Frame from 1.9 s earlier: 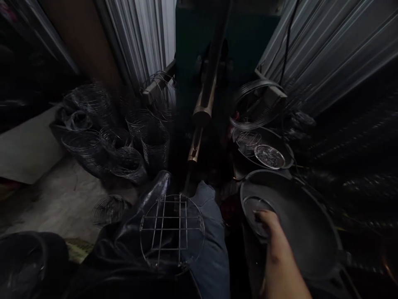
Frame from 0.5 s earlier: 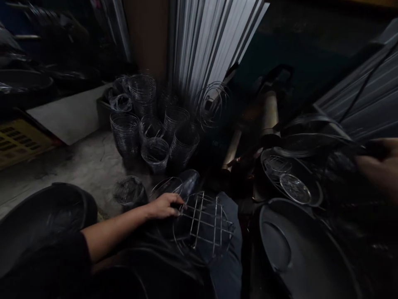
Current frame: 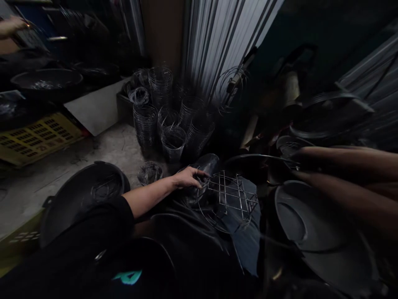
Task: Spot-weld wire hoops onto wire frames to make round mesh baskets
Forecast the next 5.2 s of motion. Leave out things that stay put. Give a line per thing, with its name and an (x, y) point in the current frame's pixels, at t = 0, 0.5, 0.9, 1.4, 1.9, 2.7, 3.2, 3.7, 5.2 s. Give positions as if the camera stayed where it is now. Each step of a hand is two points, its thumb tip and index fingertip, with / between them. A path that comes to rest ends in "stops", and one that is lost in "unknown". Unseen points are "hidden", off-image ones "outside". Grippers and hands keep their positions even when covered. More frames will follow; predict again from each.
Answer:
left hand: (201, 190)/(209, 177) (205, 174)/(209, 168) (206, 182)/(214, 170) (215, 175)/(220, 166) (211, 178)/(219, 160) (210, 180)/(219, 163) (204, 192)/(220, 169) (202, 197)/(219, 170) (197, 199)/(216, 169)

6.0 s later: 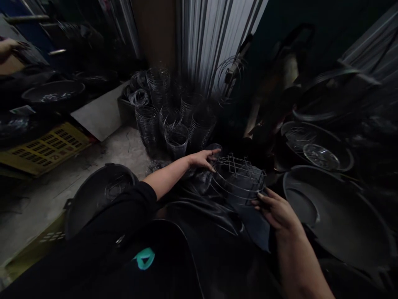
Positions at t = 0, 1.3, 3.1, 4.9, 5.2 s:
round wire basket frame: (238, 177) (231, 184) (230, 188) (239, 181) (239, 182)
thin wire hoop: (237, 183) (231, 179) (230, 187) hidden hidden
left hand: (213, 176)/(218, 153) (215, 158)/(215, 143) (220, 168)/(219, 153) (236, 183)/(233, 165) (237, 183)/(233, 164)
right hand: (254, 199)/(257, 190) (259, 186)/(265, 179) (247, 198)/(254, 188) (306, 287)/(301, 287) (308, 291)/(304, 290)

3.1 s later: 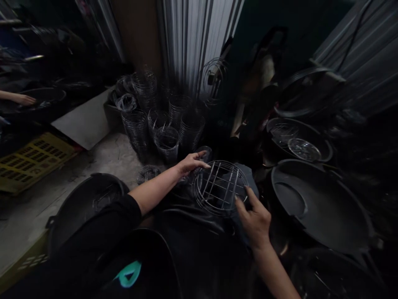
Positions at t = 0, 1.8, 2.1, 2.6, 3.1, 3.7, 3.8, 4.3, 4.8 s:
round wire basket frame: (221, 188) (230, 179) (231, 180) (227, 179) (228, 181) (227, 156) (225, 156) (233, 155) (237, 141)
handful of short wire pieces: hidden (315, 289) (308, 287) (307, 291) (293, 247) (278, 197) (274, 191) (229, 163) (236, 152)
left hand: (210, 168)/(208, 153) (227, 181)/(223, 163) (228, 181)/(223, 163) (222, 180)/(220, 155) (223, 181)/(222, 158) (219, 166)/(216, 137) (219, 165)/(216, 138) (225, 166)/(224, 140) (232, 153)/(228, 130)
right hand: (237, 196)/(244, 185) (301, 275)/(296, 276) (303, 280)/(300, 279) (299, 277)/(299, 280) unknown

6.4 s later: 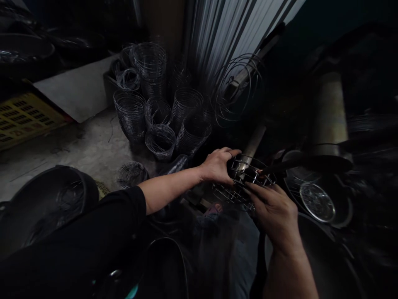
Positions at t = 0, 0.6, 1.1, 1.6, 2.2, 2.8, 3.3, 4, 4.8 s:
round wire basket frame: (248, 181) (246, 178) (244, 172) (228, 204) (240, 197) (248, 182) (247, 183) (246, 171) (228, 206)
handful of short wire pieces: (248, 192) (266, 192) (241, 212) (220, 218) (236, 211) (248, 193) (249, 194) (253, 198) (201, 235)
left hand: (236, 188)/(242, 153) (240, 180)/(243, 148) (229, 185)/(223, 144) (210, 213)/(223, 171) (229, 207)/(234, 168) (236, 190)/(240, 155) (235, 188)/(239, 154) (237, 179)/(235, 139) (212, 218)/(224, 176)
right hand: (248, 190)/(243, 185) (264, 188)/(267, 178) (238, 218)/(241, 203) (222, 220)/(216, 216) (243, 215)/(235, 205) (251, 192)/(245, 185) (251, 189)/(245, 183) (251, 199)/(256, 186) (207, 247)/(194, 232)

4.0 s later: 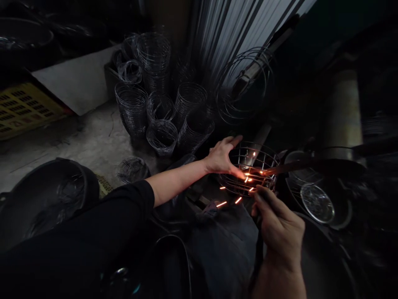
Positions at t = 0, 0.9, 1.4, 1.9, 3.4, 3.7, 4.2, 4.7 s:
round wire basket frame: (250, 170) (230, 205) (213, 220) (210, 221) (251, 182) (252, 176) (249, 171) (233, 199)
handful of short wire pieces: (256, 198) (204, 234) (209, 254) (213, 274) (249, 194) (253, 181) (249, 206) (217, 216)
left hand: (240, 178)/(240, 137) (214, 216)/(227, 174) (203, 232)/(221, 193) (201, 222)/(212, 189) (234, 188)/(241, 154) (238, 181)/(241, 147) (238, 178)/(231, 139) (222, 212)/(230, 168)
right hand: (255, 199)/(260, 186) (210, 246)/(197, 230) unknown

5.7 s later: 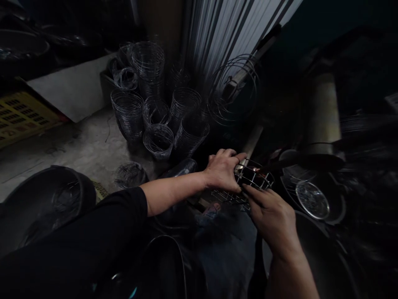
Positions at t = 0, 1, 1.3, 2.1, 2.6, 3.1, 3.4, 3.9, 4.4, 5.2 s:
round wire basket frame: (249, 181) (244, 171) (234, 187) (242, 193) (247, 182) (246, 173) (247, 170) (227, 197) (238, 195) (221, 202)
handful of short wire pieces: (245, 192) (244, 210) (222, 220) (231, 207) (242, 191) (262, 187) (239, 207) (212, 214) (230, 210) hidden
left hand: (241, 189)/(247, 158) (236, 179)/(232, 142) (218, 192)/(218, 157) (230, 201)/(235, 163) (238, 189)/(242, 155) (243, 176)/(244, 146) (238, 178)/(233, 139) (211, 208)/(223, 169) (228, 207)/(235, 169) (214, 199)/(222, 172)
right hand: (250, 194)/(241, 186) (241, 215)/(246, 198) (225, 232)/(219, 208) (240, 205)/(232, 198) (248, 190)/(241, 185) (261, 185)/(263, 176) (231, 211)/(238, 192) (218, 217)/(211, 211) (236, 213)/(228, 202) (237, 275)/(235, 288)

